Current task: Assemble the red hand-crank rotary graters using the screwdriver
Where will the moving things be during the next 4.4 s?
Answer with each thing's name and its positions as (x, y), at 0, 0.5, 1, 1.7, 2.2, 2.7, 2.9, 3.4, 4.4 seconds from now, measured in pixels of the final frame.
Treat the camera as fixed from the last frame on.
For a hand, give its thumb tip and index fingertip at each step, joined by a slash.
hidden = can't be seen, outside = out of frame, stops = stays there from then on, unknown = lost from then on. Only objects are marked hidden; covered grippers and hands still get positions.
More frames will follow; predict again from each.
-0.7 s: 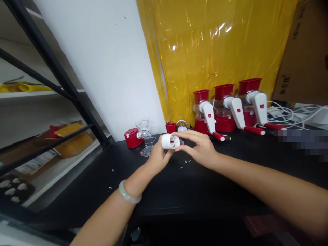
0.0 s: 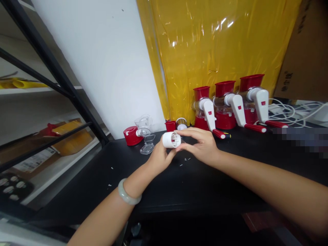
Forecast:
white crank handle with red grip: (169, 141) (169, 138) (169, 134) (167, 136) (160, 132) (161, 131) (164, 131) (170, 134) (172, 145)
small white plastic insert: (176, 140) (162, 131) (161, 126) (159, 126) (151, 122) (162, 122) (168, 123) (174, 128) hidden
black and yellow screwdriver: (225, 135) (225, 135) (225, 135) (225, 135) (225, 135) (225, 135) (225, 135) (205, 137) (222, 126)
left hand: (178, 148)/(178, 140) (175, 142)/(171, 132) (173, 138)/(170, 131) (173, 137)/(167, 132) (162, 132)/(158, 127) (163, 131)/(163, 127) (165, 134)/(167, 131) (167, 136)/(168, 140) (174, 147)/(169, 150)
right hand: (176, 148)/(174, 134) (176, 143)/(175, 128) (173, 150)/(172, 146) (171, 149)/(168, 146) (173, 148)/(172, 136) (180, 140)/(179, 133) (191, 141)/(189, 133) (216, 139)/(212, 134) (233, 105)/(236, 110)

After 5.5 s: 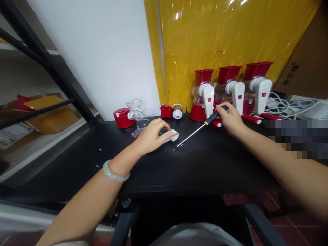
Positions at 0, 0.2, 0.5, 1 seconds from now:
small silver screw: (174, 150) (174, 147) (174, 141) (173, 137)
left hand: (174, 135)/(170, 131) (178, 147)/(173, 138) (176, 144)/(172, 141) (174, 140)/(171, 141)
right hand: (215, 106)/(218, 109) (220, 103)/(220, 107) (223, 102)/(223, 105) unknown

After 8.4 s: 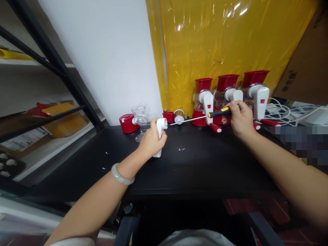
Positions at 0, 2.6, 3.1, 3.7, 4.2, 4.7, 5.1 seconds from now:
right hand: (232, 102)/(227, 108) (224, 105)/(220, 109) (223, 108)/(219, 108) (225, 109)/(219, 109) (223, 107)/(220, 109) (226, 107)/(220, 108) (222, 108)/(218, 109)

